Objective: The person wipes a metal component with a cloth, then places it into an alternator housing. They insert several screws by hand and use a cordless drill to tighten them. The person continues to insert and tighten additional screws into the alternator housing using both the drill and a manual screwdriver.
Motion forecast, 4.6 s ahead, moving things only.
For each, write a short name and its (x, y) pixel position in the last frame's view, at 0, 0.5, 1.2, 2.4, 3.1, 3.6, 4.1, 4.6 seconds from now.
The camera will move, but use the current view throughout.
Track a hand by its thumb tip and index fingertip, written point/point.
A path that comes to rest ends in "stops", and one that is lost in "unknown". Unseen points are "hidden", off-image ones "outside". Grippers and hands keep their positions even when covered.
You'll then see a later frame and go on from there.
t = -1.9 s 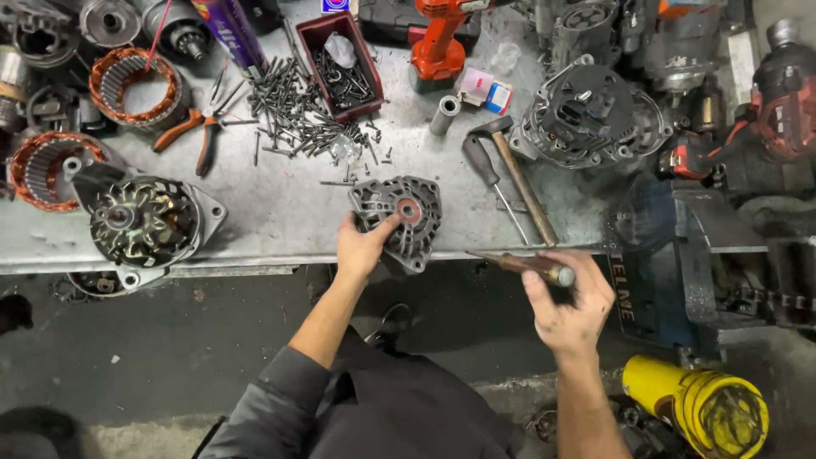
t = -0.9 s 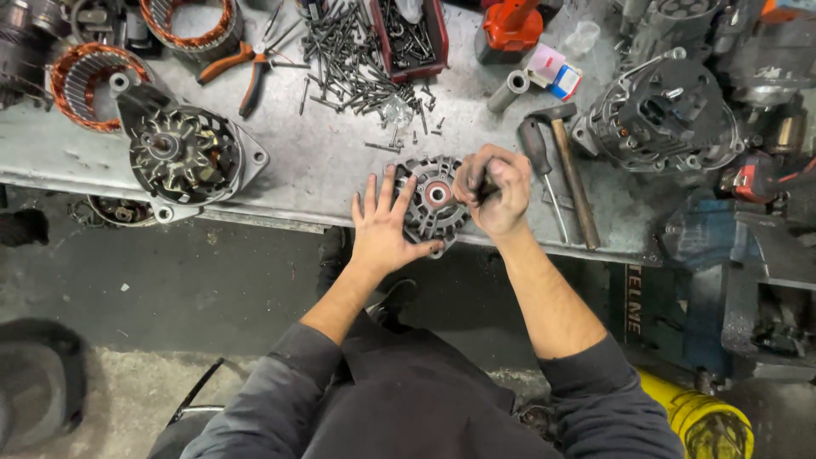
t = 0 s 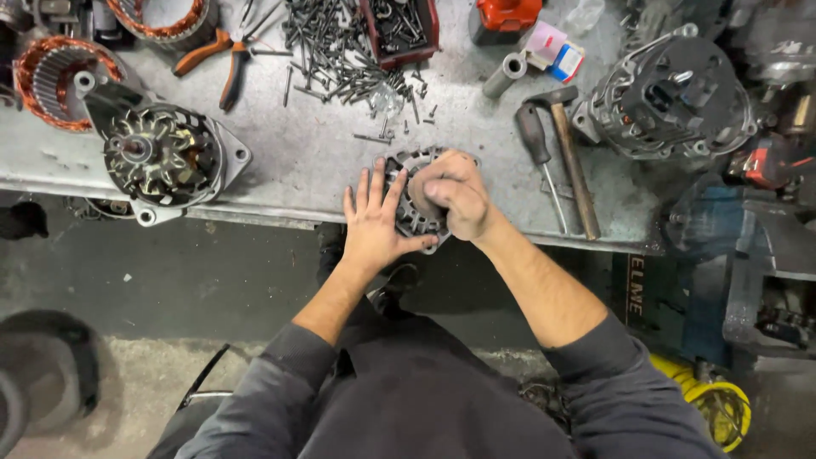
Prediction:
wooden-handled screwdriver: (436, 196) (439, 197) hidden (453, 153) (444, 162) (445, 162) (445, 162) hidden
left hand: (435, 244)/(400, 171) (411, 219)/(393, 167) (468, 225)/(473, 205) (425, 139)/(461, 116) (472, 159)/(469, 92) (470, 176)/(480, 155) (482, 188)/(469, 100) (443, 203)/(464, 165)
right hand: (436, 194)/(444, 210) (439, 188)/(433, 202) (490, 217)/(490, 213) (475, 134)/(461, 159) (441, 155)/(431, 152) (450, 169)/(445, 179) (430, 158)/(415, 143) (440, 198)/(440, 187)

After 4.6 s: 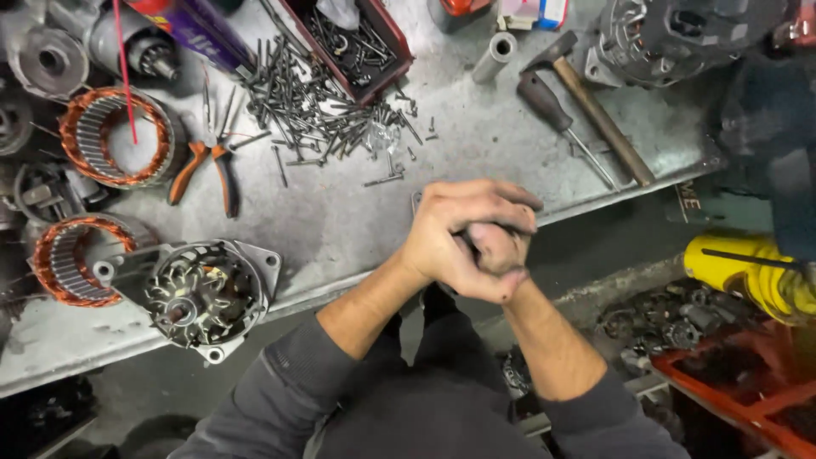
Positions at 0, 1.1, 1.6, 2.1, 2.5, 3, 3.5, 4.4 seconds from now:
silver alternator housing with red bearing: (456, 232) (460, 228) (459, 229) (461, 230) (461, 232) (480, 252) (473, 242) (473, 242)
wooden-handled screwdriver: hidden (533, 207) (527, 222) (525, 195) (535, 211) hidden hidden hidden
left hand: (512, 272)/(522, 228) (454, 291)/(453, 223) (452, 295)/(452, 221) (451, 295)/(454, 221) (452, 292)/(452, 221) (506, 249)/(475, 181) (540, 196)/(546, 164) (534, 205)/(533, 178)
right hand: (480, 225)/(476, 214) (565, 177)/(547, 202) (536, 226)/(538, 233) (560, 150)/(540, 182) (559, 189)/(548, 208) (504, 199)/(508, 165) (486, 188)/(477, 169) (486, 179)/(523, 121)

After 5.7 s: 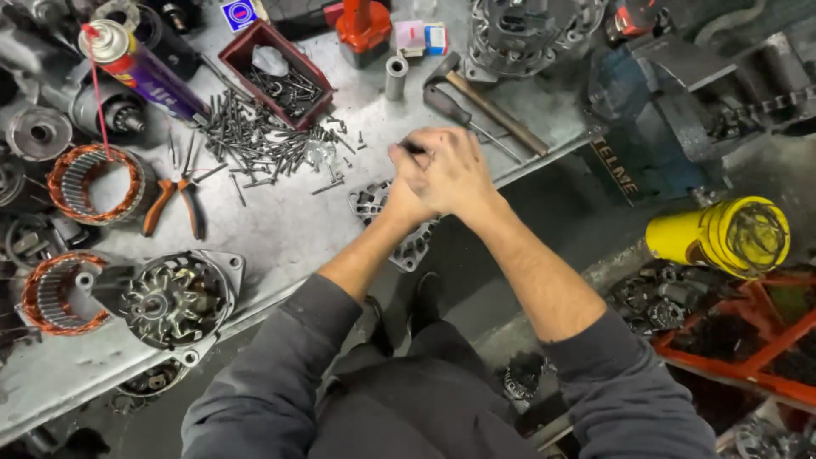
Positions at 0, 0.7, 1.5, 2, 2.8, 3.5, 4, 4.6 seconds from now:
left hand: (459, 189)/(455, 180) (464, 196)/(462, 184) (472, 213)/(474, 198) (474, 217)/(468, 200) (475, 212)/(471, 194) (406, 208)/(399, 181) (499, 214)/(474, 190) (498, 206)/(493, 189)
right hand: (394, 154)/(411, 148) (393, 175)/(409, 160) (417, 156)/(430, 157) (420, 156)/(430, 154) (418, 162)/(429, 157) (438, 180)/(420, 179) (448, 207)/(430, 192) (458, 190)/(456, 185)

